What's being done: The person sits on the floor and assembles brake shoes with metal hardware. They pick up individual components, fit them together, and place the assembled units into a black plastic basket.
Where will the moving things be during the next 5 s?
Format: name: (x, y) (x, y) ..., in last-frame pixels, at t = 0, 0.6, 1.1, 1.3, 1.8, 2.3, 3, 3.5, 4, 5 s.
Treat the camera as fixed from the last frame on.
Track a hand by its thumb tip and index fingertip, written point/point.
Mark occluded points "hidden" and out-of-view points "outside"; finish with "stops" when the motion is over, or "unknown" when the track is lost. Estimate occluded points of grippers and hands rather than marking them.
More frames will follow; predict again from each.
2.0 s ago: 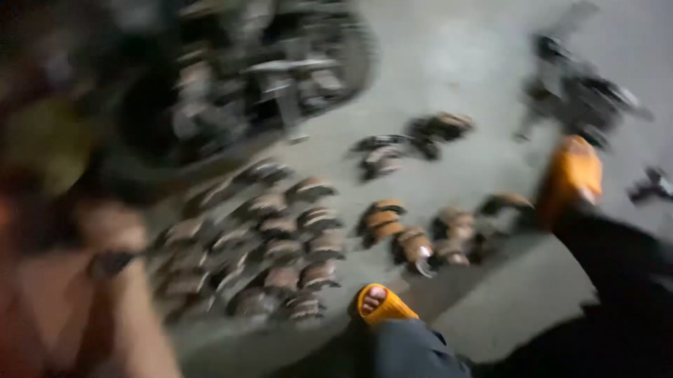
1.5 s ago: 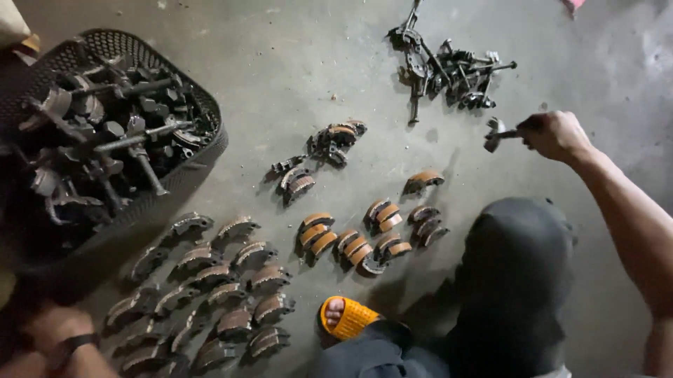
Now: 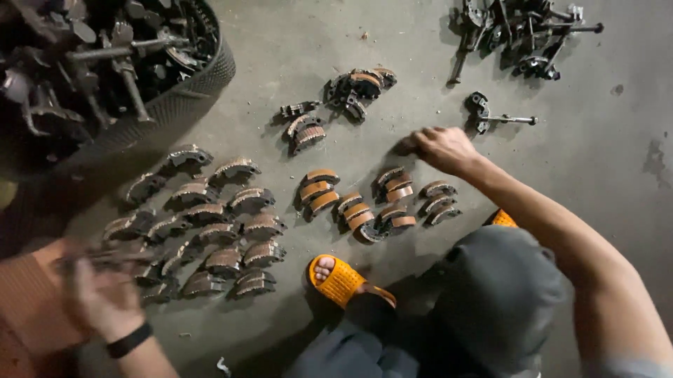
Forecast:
metal screw clamp with open loop: (114, 257) (410, 178) (568, 156) (591, 181) (588, 159) (600, 169) (635, 153) (612, 147) (637, 149) (601, 163)
metal screw clamp with long bolt: (505, 120) (505, 120) (516, 119) (484, 125) (483, 121) (564, 116) (569, 134) (593, 147) (530, 143) (528, 142)
curved brake shoe with orange lining: (408, 145) (372, 153) (360, 158) stops
curved brake shoe with dark lining: (478, 109) (478, 109) (491, 123) (495, 128) (507, 141) (618, 120) (617, 138) (643, 151) (536, 154) (539, 137)
left hand: (84, 261)/(84, 251) (416, 159)/(422, 169) (564, 121)/(559, 92) (483, 145)/(513, 115) (500, 124)/(498, 124) (614, 136)/(609, 133) (605, 149)/(600, 133) (627, 163)/(614, 145) (527, 117)/(526, 144) (521, 151)/(511, 138)
right hand: (413, 150)/(413, 133) (421, 182)/(402, 153) (561, 153)/(557, 155) (591, 175)/(586, 178) (579, 155)/(589, 157) (591, 173)/(592, 169) (627, 153)/(627, 138) (608, 148)/(605, 149) (636, 141)/(640, 132) (595, 160)/(588, 158)

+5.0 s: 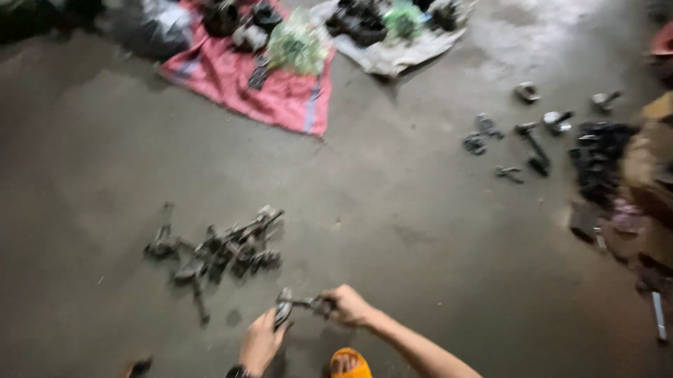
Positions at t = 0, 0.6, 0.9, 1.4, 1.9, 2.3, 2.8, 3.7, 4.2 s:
metal screw clamp with open loop: (327, 306) (354, 301) (361, 310) (345, 301) (353, 303) (311, 349) (287, 319) (305, 298) (309, 302)
metal screw clamp with long bolt: (300, 303) (305, 300) (306, 293) (315, 268) stops
metal screw clamp with long bolt: (198, 294) (198, 294) (198, 294) (198, 294) (198, 294) (200, 311) (213, 317) (265, 309) (276, 310)
curved brake shoe with dark lining: (282, 313) (281, 320) (285, 312) (274, 305) (265, 363) stops
curved brake shoe with orange lining: (184, 270) (184, 270) (184, 270) (184, 270) (180, 285) (178, 297) (207, 345) (249, 330) (257, 325)
left hand: (290, 322)/(280, 315) (287, 314)/(292, 330) (289, 310)/(294, 324) (278, 319)/(276, 319) (197, 278)/(187, 259) (198, 303)/(179, 292) (196, 334)/(201, 336) (258, 321)/(260, 317) (267, 318)/(263, 315)
right hand: (319, 308)/(316, 308) (356, 280)/(350, 289) (366, 309)/(366, 302) (353, 306)/(353, 303) (347, 287)/(347, 292) (298, 344)/(292, 338) (272, 316)/(265, 312) (296, 295)/(292, 299) (306, 300)/(301, 305)

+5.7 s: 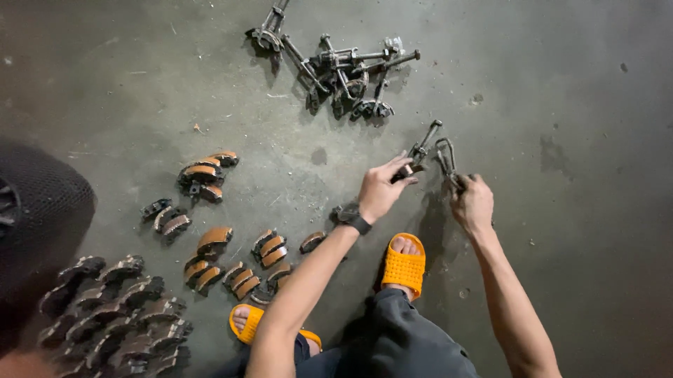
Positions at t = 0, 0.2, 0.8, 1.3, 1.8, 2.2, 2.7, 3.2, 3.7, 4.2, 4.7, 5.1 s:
metal screw clamp with open loop: (457, 187) (445, 157) (403, 178) (420, 185) (410, 178) (435, 177) (410, 199) (441, 207) (436, 203) stops
metal screw clamp with long bolt: (424, 144) (424, 144) (424, 144) (424, 144) (424, 144) (424, 144) (424, 144) (424, 144) (435, 126) (443, 183) (436, 169) (438, 173)
metal screw clamp with long bolt: (379, 89) (379, 89) (372, 146) (382, 176) (368, 176) (366, 174) (379, 190) (388, 156) (387, 160) (418, 137) (412, 155) (417, 151)
curved brake shoe with orange lining: (404, 171) (358, 162) (300, 180) stops
curved brake shoe with orange lining: (371, 109) (371, 109) (370, 171) (360, 188) (350, 181) (344, 174) (366, 181) (369, 155) (371, 162) (402, 159) (397, 168) (397, 170)
left hand: (412, 178)/(408, 166) (363, 168)/(366, 159) (374, 176)/(376, 149) (374, 187)/(373, 182) (356, 173)/(353, 181) (353, 164)/(352, 181) (379, 176)/(373, 178) (384, 171)/(365, 158) (385, 168)/(373, 175) (410, 155)/(404, 174) (403, 175)/(394, 186) (398, 179)/(394, 188)
right hand: (452, 189)/(456, 188) (436, 156)/(443, 163) (389, 161)/(391, 169) (407, 177)/(405, 182) (407, 176)/(405, 174) (424, 173)/(426, 181) (406, 203)/(414, 194) (433, 215)/(446, 200) (434, 123)/(441, 121) (442, 203)/(451, 173) (441, 195)/(447, 194) (440, 197)/(448, 204)

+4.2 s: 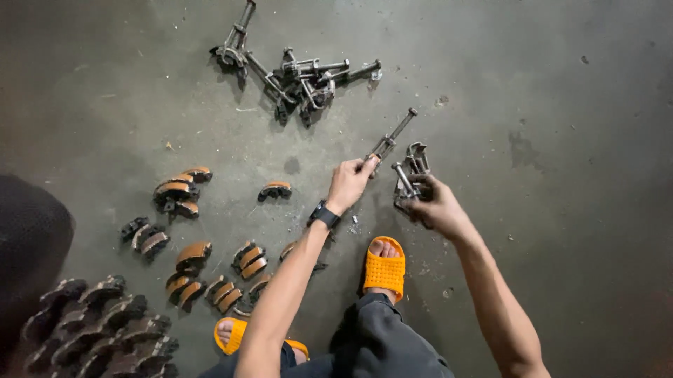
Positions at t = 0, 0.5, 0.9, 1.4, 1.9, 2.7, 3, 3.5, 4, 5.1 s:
metal screw clamp with open loop: (405, 204) (405, 204) (405, 204) (405, 204) (405, 204) (405, 204) (405, 204) (405, 204) (415, 213) (426, 200)
metal screw clamp with long bolt: (408, 185) (402, 171) (406, 175) (420, 168) (412, 164) (408, 160) stops
metal screw clamp with long bolt: (389, 141) (385, 158) (391, 154) (453, 148) stops
metal screw clamp with long bolt: hidden hidden hidden hidden (308, 96) (308, 96) (308, 96) (308, 96) (308, 96) (331, 167)
curved brake shoe with orange lining: (371, 164) (366, 172) (368, 175) (374, 161) (293, 184) stops
curved brake shoe with orange lining: hidden hidden hidden hidden hidden hidden hidden hidden (316, 109) (311, 180)
curved thin metal strip: hidden hidden hidden hidden hidden hidden hidden (420, 108) (433, 141) (433, 141)
left hand: (375, 159)/(372, 178) (370, 179)/(363, 191) (367, 183)/(365, 192) (367, 175)/(364, 184) (293, 197)/(283, 175) (289, 148)/(242, 109) (285, 142)/(243, 108) (287, 145)/(243, 109) (282, 144)/(276, 137) (317, 171)/(322, 174)
right hand: (406, 205)/(415, 174) (408, 197)/(412, 195) (407, 199)/(415, 206) (424, 191)/(433, 200) (410, 188)/(436, 167) outside outside (438, 117)/(435, 113) (419, 211)/(430, 201) (415, 196)/(422, 188)

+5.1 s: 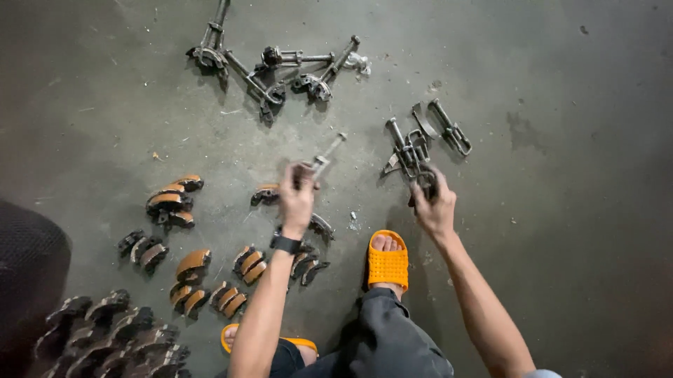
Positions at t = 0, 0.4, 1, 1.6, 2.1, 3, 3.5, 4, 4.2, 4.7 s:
metal screw clamp with open loop: (424, 187) (404, 193) (421, 184) (389, 219) (419, 183) (407, 187) (397, 208) (408, 235) (417, 231) (450, 214)
metal screw clamp with long bolt: (322, 161) (370, 198) (374, 182) (375, 190) (373, 183) (362, 194) (374, 207) (378, 232) (386, 229) (436, 216)
curved brake shoe with orange lining: (302, 176) (352, 212) (345, 192) (347, 194) (351, 197) (343, 208) (354, 200) (356, 215) (364, 204) (369, 201)
left hand: (307, 167)/(312, 169) (368, 215)/(364, 204) (358, 190)/(358, 189) (367, 202)/(364, 191) (364, 195)/(365, 188) (338, 177)/(346, 197) (368, 198)/(358, 201) (368, 228)/(365, 215) (379, 218)/(374, 214) (388, 207)/(381, 202)
right hand: (413, 184)/(419, 175) (394, 193)/(390, 192) (417, 187)/(419, 186) (385, 231)/(383, 227) (407, 184)/(408, 185) (402, 182)/(402, 165) (390, 215)/(388, 210) (395, 242)/(398, 242) (404, 241)/(412, 243) (441, 218)/(443, 212)

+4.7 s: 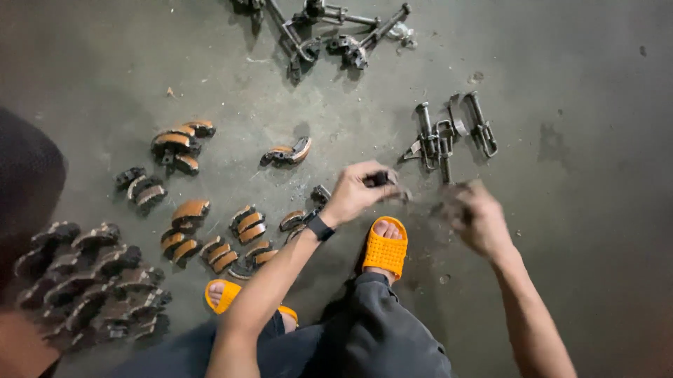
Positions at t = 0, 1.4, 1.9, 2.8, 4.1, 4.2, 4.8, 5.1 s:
metal screw clamp with open loop: (457, 210) (442, 219) (416, 211) (429, 176) (438, 188) (457, 183) (450, 166) (450, 166)
metal screw clamp with long bolt: (427, 134) (427, 134) (427, 134) (427, 134) (427, 134) (427, 134) (501, 164) (537, 167)
metal screw clamp with long bolt: (447, 208) (423, 140) stops
metal screw clamp with long bolt: (376, 34) (376, 34) (371, 70) (383, 177) (408, 172) (400, 151) (428, 99) (445, 95)
curved brake shoe with orange lining: (381, 180) hidden (276, 138) stops
curved brake shoe with orange lining: (348, 50) (348, 50) (356, 112) (355, 183) (377, 163) (377, 152) (398, 114) (416, 122)
curved thin metal strip: (400, 194) (408, 110) (408, 110) (408, 110) (408, 110) (408, 110) hidden hidden
left hand: (400, 189)/(394, 182) (337, 101)/(337, 76) (361, 124)/(367, 98) (369, 195)/(363, 162) (384, 152)/(372, 166) (381, 133)/(375, 152) (399, 112)/(386, 123) (409, 123)/(405, 142)
right hand: (449, 211)/(454, 206) (435, 207)/(440, 196) (407, 202)/(401, 192) (414, 173)/(411, 175) (426, 185)/(435, 179) (443, 185)/(456, 184) (463, 175)/(469, 187) (500, 197)/(504, 201)

